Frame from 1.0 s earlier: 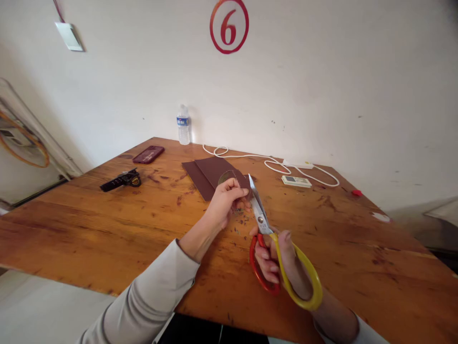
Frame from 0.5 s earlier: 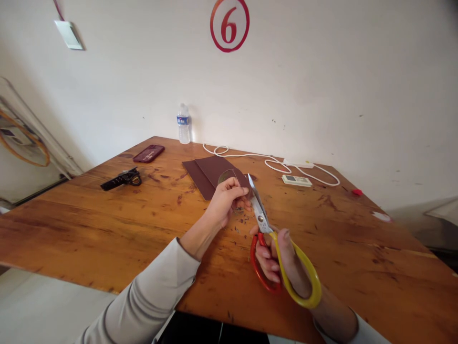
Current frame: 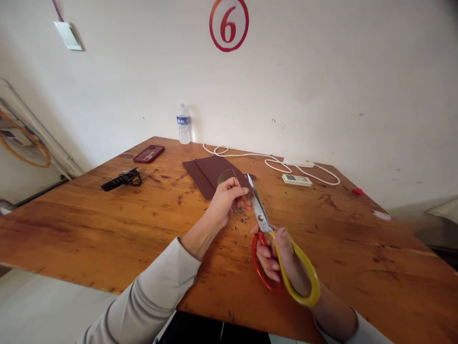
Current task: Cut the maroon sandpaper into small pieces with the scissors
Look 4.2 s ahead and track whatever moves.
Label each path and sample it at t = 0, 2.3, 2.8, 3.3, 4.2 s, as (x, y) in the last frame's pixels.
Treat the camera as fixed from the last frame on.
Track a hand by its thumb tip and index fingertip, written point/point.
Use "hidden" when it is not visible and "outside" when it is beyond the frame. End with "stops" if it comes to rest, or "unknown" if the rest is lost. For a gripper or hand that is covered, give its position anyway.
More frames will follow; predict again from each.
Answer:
left hand: (251, 191)/(239, 191) (257, 195)/(246, 201) (257, 195)/(247, 201) (256, 195)/(245, 199) (259, 198)/(251, 201)

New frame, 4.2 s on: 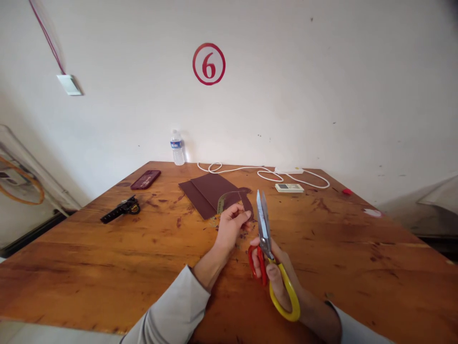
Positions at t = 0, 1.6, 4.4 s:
scissors with red and yellow handles: (268, 251) outside outside
maroon sandpaper strip: (233, 196) (241, 304) (234, 272)
left hand: (254, 213)/(247, 218) outside (245, 290)/(237, 265)
right hand: (267, 263)/(253, 249) outside outside

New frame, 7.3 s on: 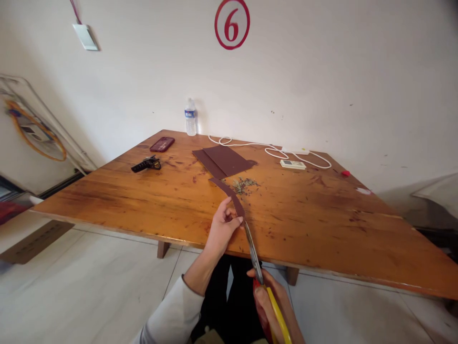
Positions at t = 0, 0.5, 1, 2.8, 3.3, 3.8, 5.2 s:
left hand: (244, 218)/(234, 198) (244, 218)/(235, 199) (245, 217)/(240, 203) (246, 217)/(244, 210) stops

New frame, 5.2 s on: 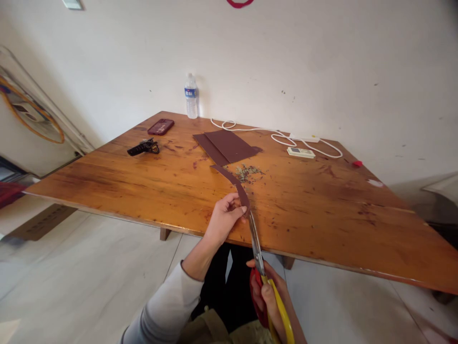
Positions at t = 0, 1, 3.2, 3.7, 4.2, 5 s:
right hand: (262, 279)/(249, 269) (258, 275)/(249, 269) (253, 273)/(244, 266) (251, 270)/(247, 260) unknown

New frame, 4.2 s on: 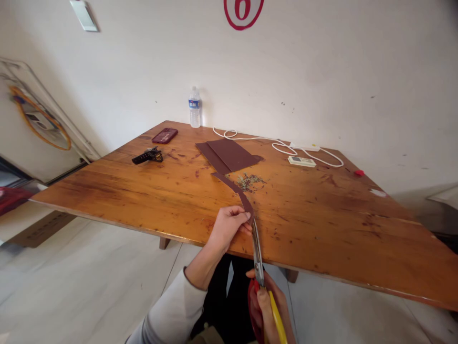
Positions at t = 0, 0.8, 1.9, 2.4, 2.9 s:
scissors with red and yellow handles: (260, 276) (260, 276) (260, 276) (265, 275) (270, 273)

